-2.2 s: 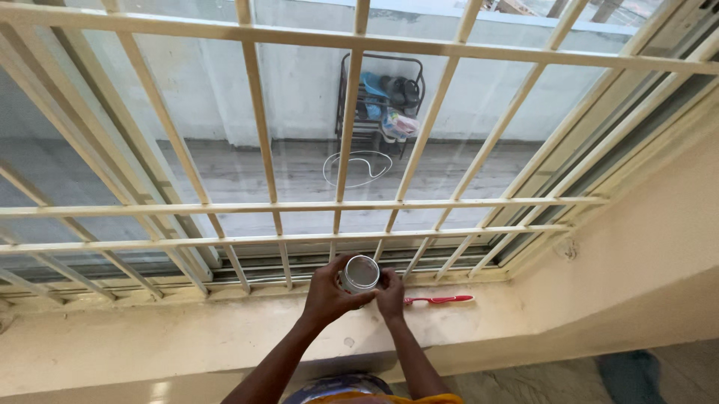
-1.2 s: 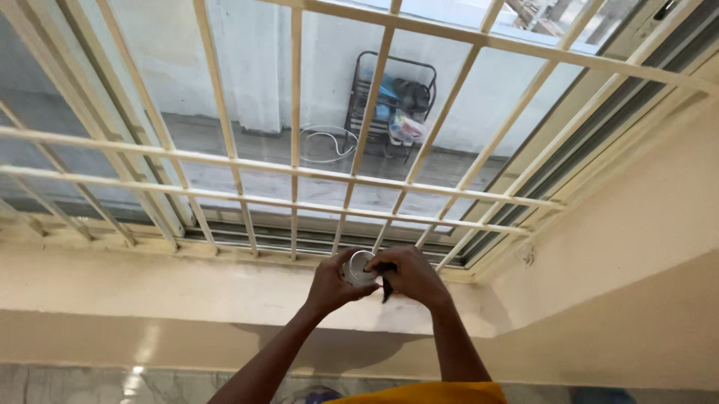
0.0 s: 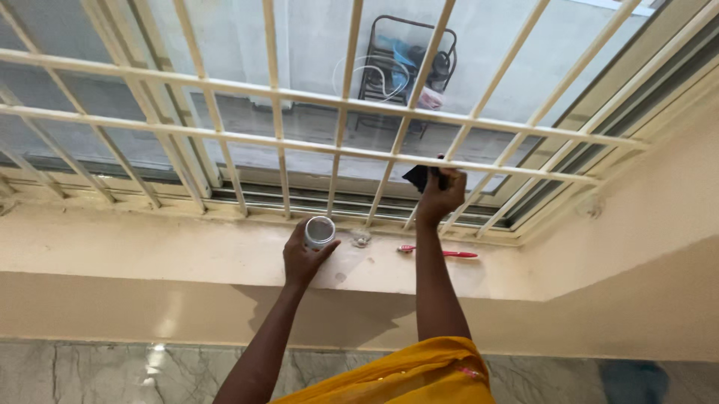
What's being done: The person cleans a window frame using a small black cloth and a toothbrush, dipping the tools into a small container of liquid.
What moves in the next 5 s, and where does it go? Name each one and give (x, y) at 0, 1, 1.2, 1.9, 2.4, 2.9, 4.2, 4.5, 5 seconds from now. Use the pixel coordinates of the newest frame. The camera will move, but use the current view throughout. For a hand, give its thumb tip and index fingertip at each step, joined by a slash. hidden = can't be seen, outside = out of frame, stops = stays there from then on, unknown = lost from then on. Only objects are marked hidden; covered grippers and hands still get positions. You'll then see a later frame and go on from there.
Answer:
small white jar with flower print: (319, 233) (329, 245) (334, 243) (332, 240) (333, 242) (380, 257) stops
small black cloth: (422, 177) (429, 183) (441, 180) (417, 219) (434, 219) (411, 260) (481, 186) (465, 182) (436, 220)
left hand: (337, 242)/(316, 221) (346, 257)/(305, 224) (348, 256)/(306, 221) (345, 253)/(313, 219) (348, 255)/(311, 221) (389, 276)/(372, 236) stops
right hand: (431, 166)/(441, 171) (441, 165)/(455, 174) (456, 169)/(470, 173) (410, 220)/(430, 214) (439, 217)/(445, 210) (413, 241)/(395, 235) (482, 190)/(493, 181) (475, 174)/(483, 179) (434, 227)/(445, 225)

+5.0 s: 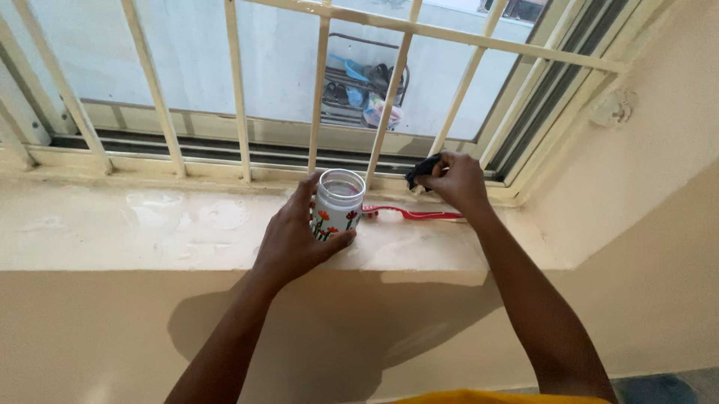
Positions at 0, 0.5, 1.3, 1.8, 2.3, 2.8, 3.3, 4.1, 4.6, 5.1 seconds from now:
small white jar with flower print: (338, 205) (340, 206) (344, 207) (337, 207) (334, 209) (330, 206) (394, 216) (421, 221) stops
small black cloth: (422, 172) (447, 142) (356, 164) (430, 145) (542, 62) (472, 161) (509, 151) (543, 134) (574, 84) (510, 152)
left hand: (353, 237)/(321, 172) (353, 237)/(321, 170) (358, 237)/(322, 170) (353, 238)/(320, 172) (353, 241)/(318, 173) (354, 239)/(316, 180) (416, 253)/(380, 185) (438, 256)/(405, 180) (445, 257)/(407, 181) (439, 254)/(401, 185)
right hand: (421, 183)/(436, 178) (464, 120)/(443, 109) (357, 178)/(328, 155) (415, 140)/(407, 123) (522, 83)/(535, 74) (469, 166)/(477, 164) (522, 143)/(528, 124) (552, 137)/(574, 106) (555, 90)/(565, 84) (485, 182)/(492, 178)

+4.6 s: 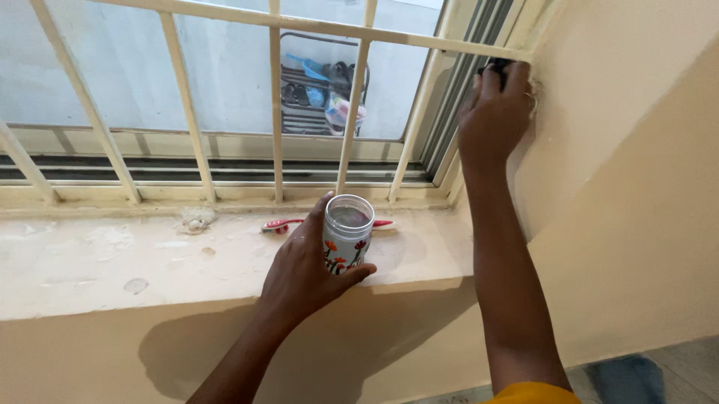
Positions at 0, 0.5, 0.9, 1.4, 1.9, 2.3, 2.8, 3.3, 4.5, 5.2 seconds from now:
small white jar with flower print: (347, 233) (340, 233) (318, 244) (122, 283) outside outside outside outside (30, 242) outside
small black cloth: (497, 70) (441, 147) (406, 197) (139, 219) outside outside (11, 238) (17, 234) (31, 196) (48, 178)
left hand: (371, 271)/(324, 191) (363, 269)/(315, 197) (343, 277)/(300, 212) (168, 313)/(81, 242) outside outside outside outside (75, 258)/outside (38, 254)/outside
right hand: (478, 77)/(488, 71) (429, 179)/(437, 173) (401, 175)/(401, 170) (128, 208)/(85, 194) outside outside outside outside (22, 201)/outside (46, 177)/(22, 162)

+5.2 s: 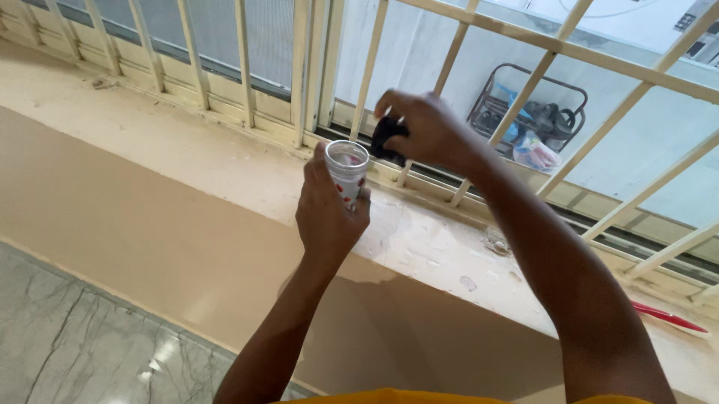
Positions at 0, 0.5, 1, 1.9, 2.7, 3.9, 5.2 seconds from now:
small white jar with flower print: (346, 174) (340, 174) (340, 172) (374, 185) (372, 185) (411, 189) (438, 216)
small black cloth: (389, 138) (372, 176) (383, 175) (396, 146) (439, 158) (452, 146) (469, 213)
left hand: (365, 192)/(317, 141) (357, 193)/(312, 140) (360, 192)/(313, 142) (394, 205)/(354, 149) (391, 204)/(349, 148) (432, 221)/(394, 172) (453, 247)/(424, 189)
right hand: (389, 138)/(379, 121) (381, 171)/(385, 171) (387, 169)/(392, 169) (398, 148)/(372, 143) (432, 164)/(426, 156) (445, 147)/(424, 137) (466, 202)/(468, 202)

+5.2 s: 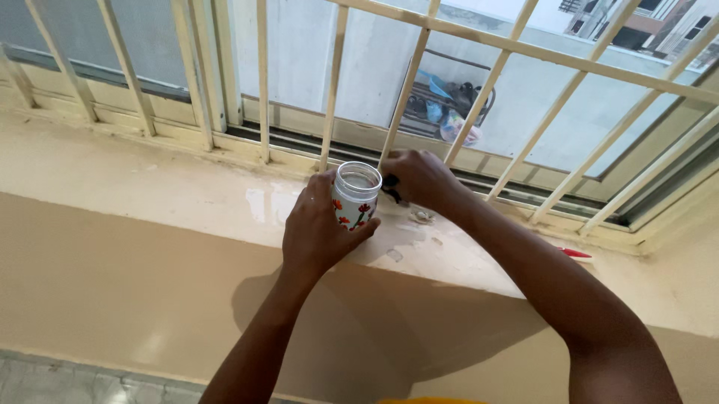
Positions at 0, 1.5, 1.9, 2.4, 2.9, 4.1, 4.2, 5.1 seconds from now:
small white jar with flower print: (355, 196) (398, 205) (392, 204) (389, 207) (391, 202) (458, 219) stops
small black cloth: (392, 187) (438, 189) (423, 190) (454, 167) (455, 143) (509, 180) (501, 170) (502, 165)
left hand: (374, 223)/(336, 172) (420, 235)/(384, 179) (410, 235)/(378, 179) (408, 235)/(375, 187) (413, 229)/(376, 184) (477, 243)/(442, 192) stops
right hand: (388, 178)/(390, 177) (431, 191)/(425, 188) (431, 193)/(424, 191) (451, 164)/(433, 151) (430, 165)/(433, 152) (512, 172)/(499, 175) (506, 165)/(483, 152) (484, 192)/(484, 180)

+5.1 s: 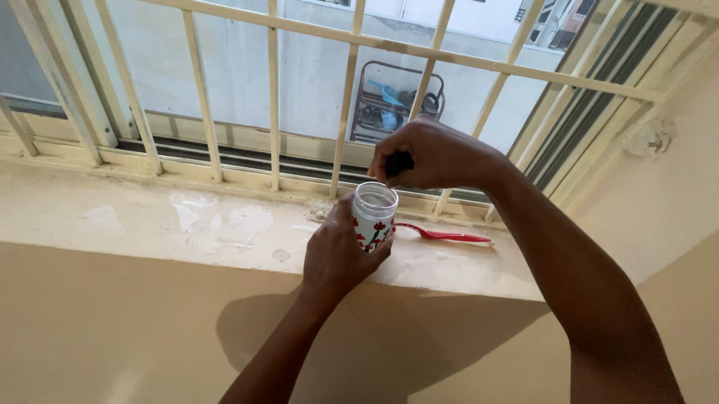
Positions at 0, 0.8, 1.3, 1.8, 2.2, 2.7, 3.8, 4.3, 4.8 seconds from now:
small white jar with flower print: (373, 217) (369, 221) (370, 222) (427, 233) (429, 232) (427, 232) (423, 236) (416, 236) (312, 219)
small black cloth: (398, 164) (455, 210) (467, 221) (465, 192) (461, 186) (489, 189) (497, 223) (508, 219) (446, 237)
red toothbrush: (436, 235) (436, 235) (436, 235) (436, 235) (436, 235) (436, 235) (436, 235) (436, 235) (412, 240)
left hand: (389, 237)/(354, 195) (387, 245)/(351, 198) (390, 247)/(353, 201) (442, 266)/(409, 207) (445, 266)/(409, 208) (441, 265)/(406, 205) (443, 268)/(398, 207) (431, 268)/(399, 213) (336, 250)/(294, 196)
right hand: (385, 190)/(383, 179) (458, 209)/(447, 205) (465, 222)/(468, 222) (460, 195)/(439, 189) (445, 214)/(438, 193) (480, 200)/(460, 186) (508, 226)/(501, 222) (514, 225)/(512, 217) (437, 246)/(435, 237)

